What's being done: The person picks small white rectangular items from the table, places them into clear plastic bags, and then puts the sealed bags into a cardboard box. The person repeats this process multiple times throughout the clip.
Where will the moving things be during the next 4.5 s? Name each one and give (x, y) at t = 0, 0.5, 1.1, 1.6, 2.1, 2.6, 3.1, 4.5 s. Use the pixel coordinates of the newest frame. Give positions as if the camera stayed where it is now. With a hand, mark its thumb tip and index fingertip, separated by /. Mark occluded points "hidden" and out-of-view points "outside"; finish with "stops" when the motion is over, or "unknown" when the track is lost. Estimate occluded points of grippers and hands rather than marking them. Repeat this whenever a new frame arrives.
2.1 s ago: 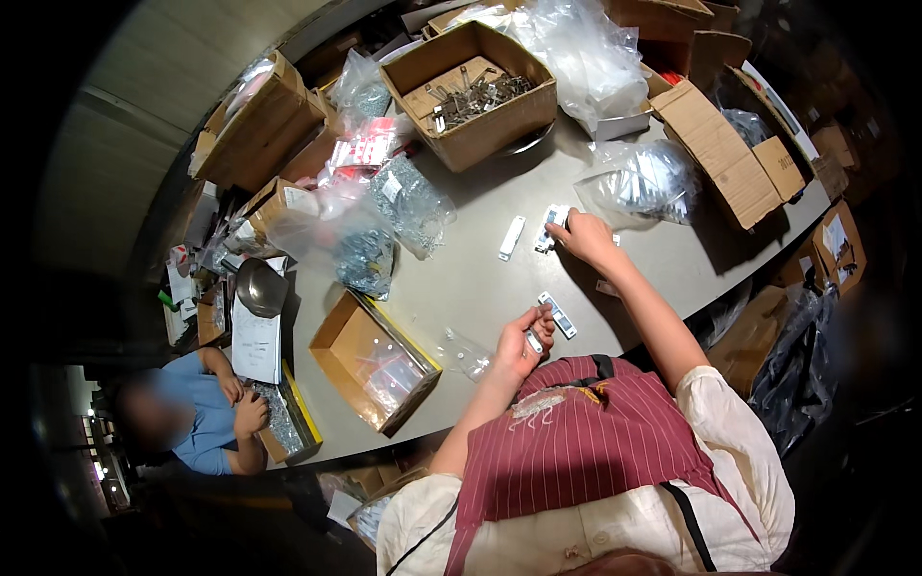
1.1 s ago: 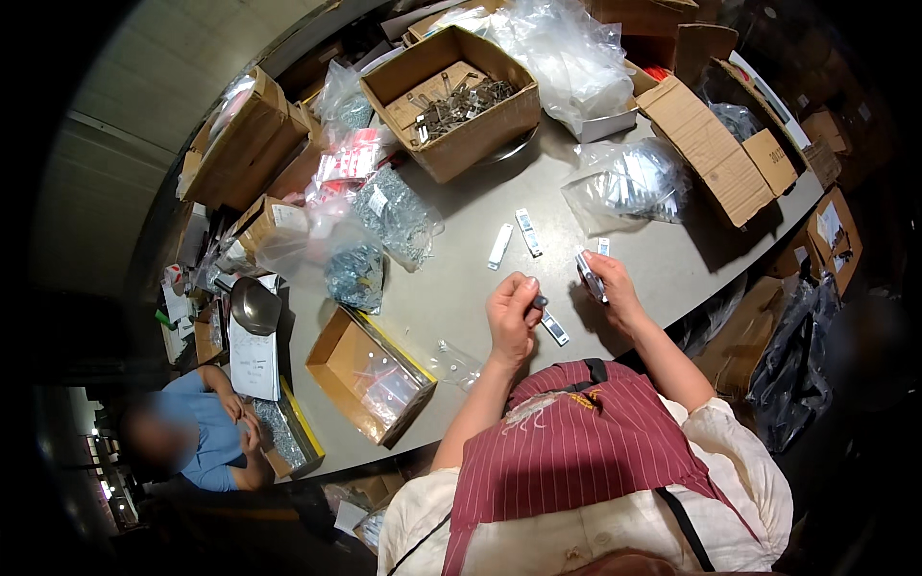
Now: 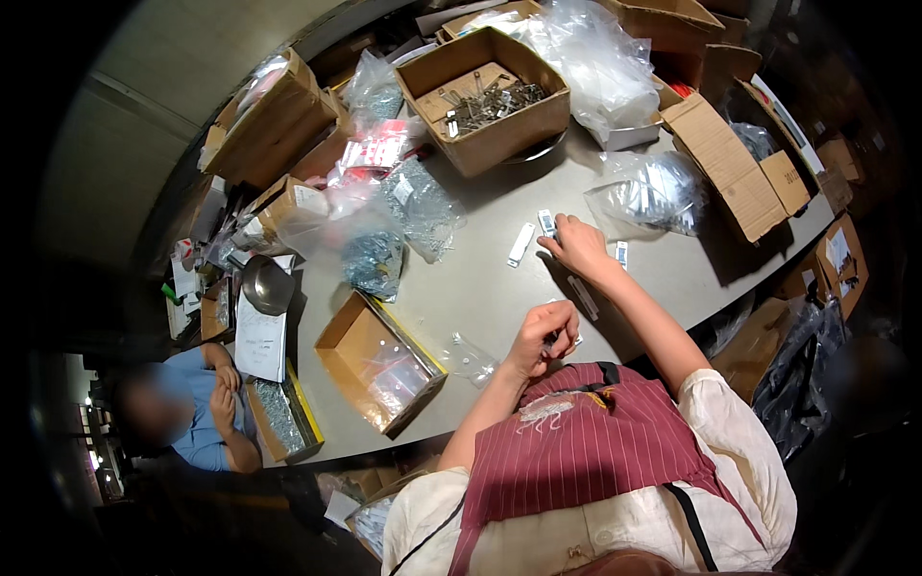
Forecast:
white rectangular catch: (520, 243) (520, 243) (520, 243) (520, 243) (516, 253) (553, 295) (551, 311) (538, 320)
white rectangular catch: (547, 226) (548, 297) (585, 290) (564, 286) (595, 241) stops
left hand: (565, 308)/(568, 332) (536, 277)/(535, 299) (536, 292)/(537, 317) (569, 309)/(565, 323) (541, 331)/(560, 331) (522, 288)/(539, 307) (541, 295)/(540, 320) (515, 299)/(517, 316)
right hand: (543, 239)/(563, 232) (548, 309)/(543, 283) (577, 272)/(574, 284) (559, 290)/(575, 291) (509, 244)/(524, 225) (553, 286)/(536, 284) (545, 294)/(544, 299) (527, 289)/(515, 302)

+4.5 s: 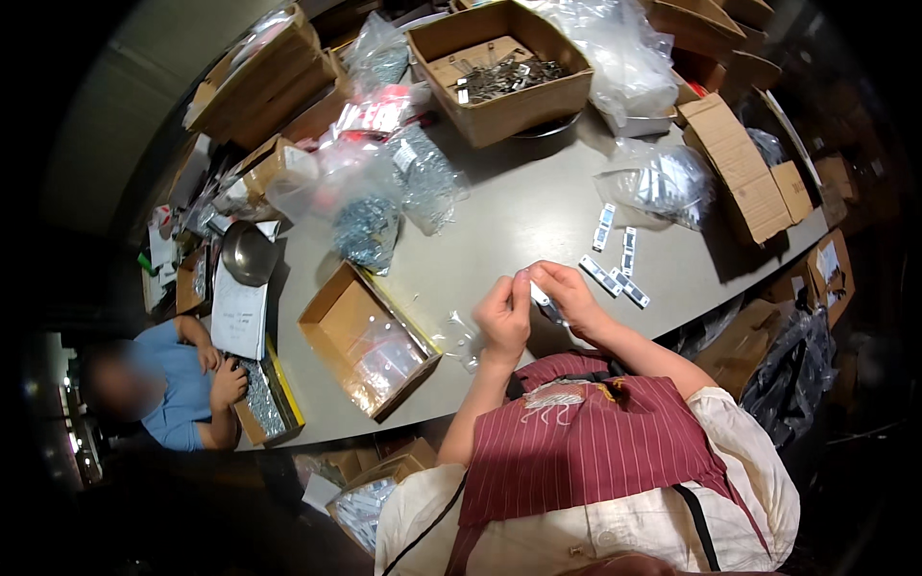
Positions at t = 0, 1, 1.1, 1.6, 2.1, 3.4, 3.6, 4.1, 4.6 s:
white rectangular catch: (546, 302) (564, 258) (580, 247) (593, 282) (592, 280) (559, 297) (574, 287) (569, 287) (550, 310)
white rectangular catch: (570, 309) (570, 309) (570, 309) (570, 309) (570, 309) (555, 300) (570, 291) (567, 292) (548, 315)
small clear zip bag: (458, 338) (458, 338) (458, 338) (458, 338) (458, 338) (515, 332) (524, 338) (536, 330) (542, 323)
left hand: (521, 278)/(521, 297) (558, 290)/(554, 308) (497, 254)/(496, 279) (347, 164)/(334, 167) (345, 160)/(360, 148) (500, 312)/(519, 293) (483, 291)/(527, 289) (540, 330)/(544, 312) (553, 325)/(549, 320)
right hand: (533, 269)/(519, 281) (554, 256)/(558, 244) (570, 247)/(572, 242) (588, 258)/(587, 257) (595, 268)/(594, 260) (556, 309)/(555, 281) (559, 282)/(556, 259) (567, 267)/(560, 257) (549, 307)/(549, 283)

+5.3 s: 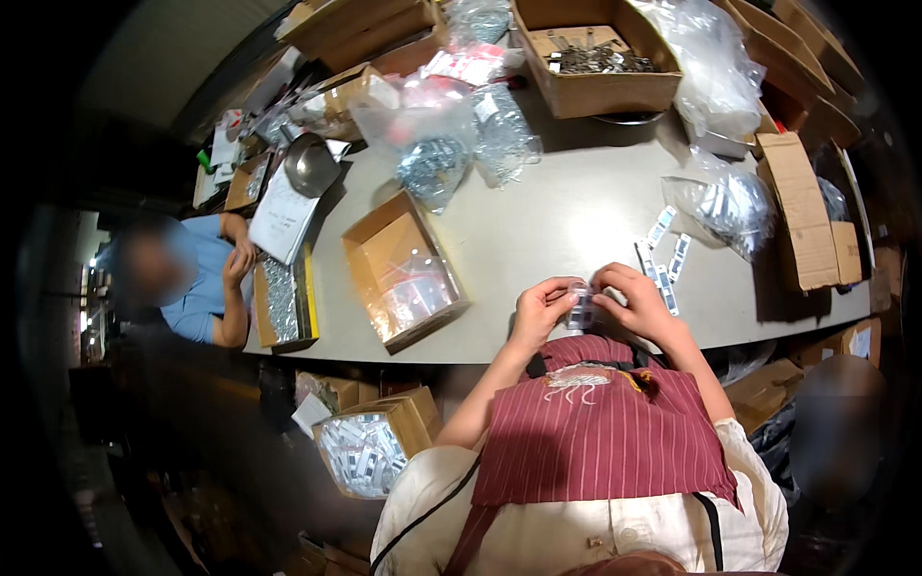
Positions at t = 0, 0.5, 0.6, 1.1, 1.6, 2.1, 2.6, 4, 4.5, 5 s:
small clear zip bag: (579, 308) (578, 313) (576, 312) (535, 330) (344, 431) hidden hidden hidden hidden hidden
small clear zip bag: hidden hidden hidden hidden hidden hidden (424, 268) (567, 308) (571, 307) (575, 320)
left hand: (575, 297)/(580, 282) (569, 296)/(564, 292) (569, 298)/(564, 295) (511, 318)/(507, 313) (348, 435)/(348, 437) (380, 336)/(380, 329) (416, 252)/(407, 246) (566, 283)/(561, 277) (561, 282)/(558, 269) (572, 297)/(571, 316)
right hand: (599, 302)/(598, 289) (586, 297)/(589, 284) (580, 303)/(583, 293) (557, 330)/(563, 316) (545, 305)/(546, 299) (591, 271)/(592, 267) (611, 276)/(609, 273) (579, 313)/(578, 307) (583, 317)/(584, 317) (581, 310)/(577, 321)

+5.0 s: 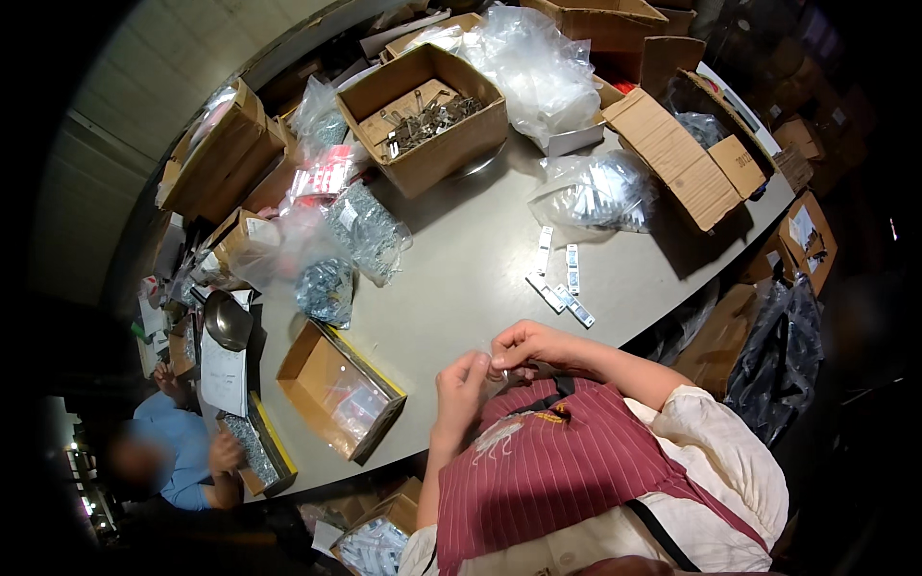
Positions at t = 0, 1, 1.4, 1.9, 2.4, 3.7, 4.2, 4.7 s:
small clear zip bag: (497, 374) (496, 362) (497, 357) (504, 349) (490, 356) (455, 360) (453, 362) (460, 367)
pinch of small screws: hidden hidden hidden hidden hidden (432, 299) (478, 290) (474, 296)
left hand: (484, 356)/(493, 371) (487, 347)/(488, 355) (491, 347)/(491, 359) (493, 363)/(493, 370) (485, 352)/(491, 365) (460, 359)/(449, 347) (457, 361)/(449, 346) (464, 363)/(459, 354)
right hand: (497, 364)/(499, 374) (496, 349)/(505, 346) (501, 349)/(510, 344) (514, 333)/(514, 325) (504, 355)/(506, 345) (454, 331)/(429, 304) (484, 302)/(470, 283) (488, 299)/(476, 295)

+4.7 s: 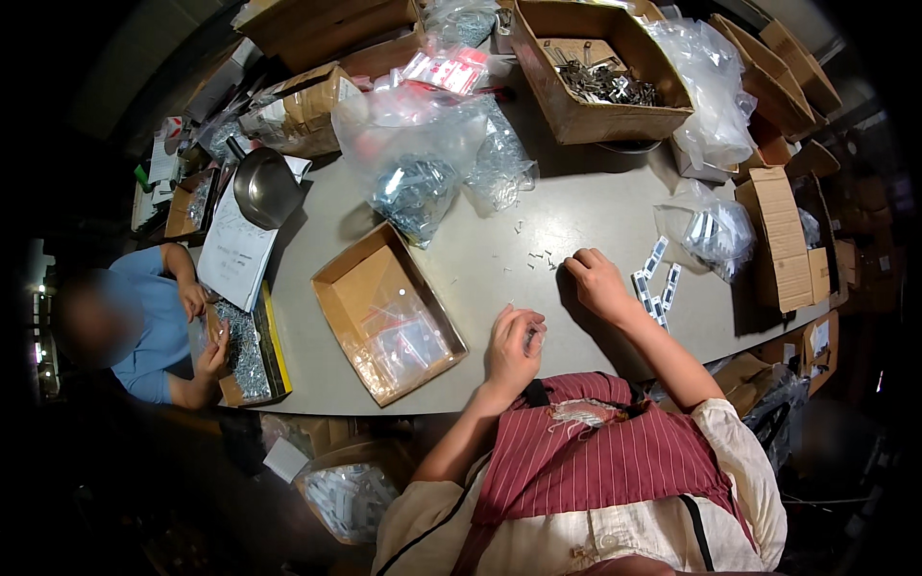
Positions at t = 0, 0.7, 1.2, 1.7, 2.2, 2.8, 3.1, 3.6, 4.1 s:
white rectangular catch: (643, 292) (643, 292) (643, 292) (628, 308) (620, 310) (616, 317) (613, 316) (603, 302) (608, 309)
white rectangular catch: (658, 314) (658, 316) (658, 317) (635, 322) (624, 313) (621, 323) (616, 324) (608, 306) (620, 310)
small clear zip bag: (532, 336) (586, 319) (582, 320) (614, 308) (609, 311) (608, 310) (600, 307) (578, 304) (575, 311)
pinch of small screws: (566, 268) (608, 310) (580, 322) hidden hidden hidden hidden hidden hidden
left hand: (536, 333)/(538, 322) (595, 323)/(594, 307) (591, 325)/(594, 309) (619, 313)/(612, 301) (604, 316)/(606, 303) (608, 315)/(606, 305) (606, 308)/(602, 302) (583, 304)/(580, 298) (587, 319)/(581, 308)
right hand: (579, 277)/(569, 268) (615, 308)/(607, 303) (656, 285)/(663, 282) (632, 342)/(646, 321) (615, 329)/(627, 289) (617, 310)/(620, 287) (616, 311)/(619, 282) (602, 315)/(611, 286) (615, 311)/(624, 285)

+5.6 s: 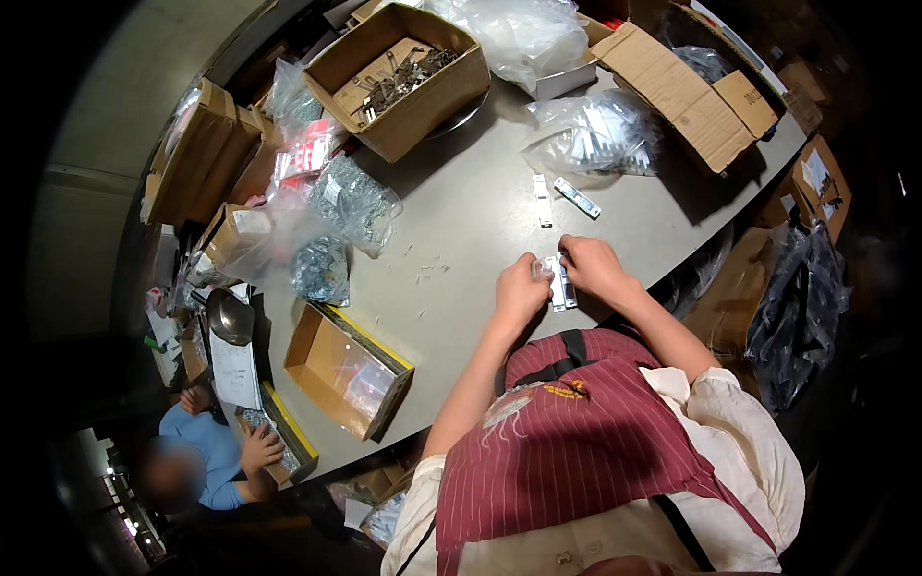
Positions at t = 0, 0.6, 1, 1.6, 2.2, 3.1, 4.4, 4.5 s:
white rectangular catch: (556, 282) (550, 271) (551, 305) (518, 285) (500, 320) hidden hidden hidden
white rectangular catch: (568, 281) (561, 274) (564, 304) (532, 285) (507, 318) hidden hidden hidden
small clear zip bag: (540, 269) (518, 289) (526, 299) (530, 309) (503, 320) (444, 430) (453, 536) (453, 535)
left hand: (548, 275)/(535, 272) (538, 293)/(530, 283) (548, 305)/(542, 295) (554, 319)/(554, 304) (526, 328)/(531, 308) (435, 425)/(431, 432) (449, 522)/(446, 523) (449, 518)/(447, 520)
right hand: (564, 260)/(568, 254) (568, 255)/(571, 250) (551, 282)/(545, 280) (524, 258)/(516, 254) (517, 313)/(506, 307) (460, 409)/(443, 410) (461, 381)/(448, 383) (461, 377)/(448, 380)

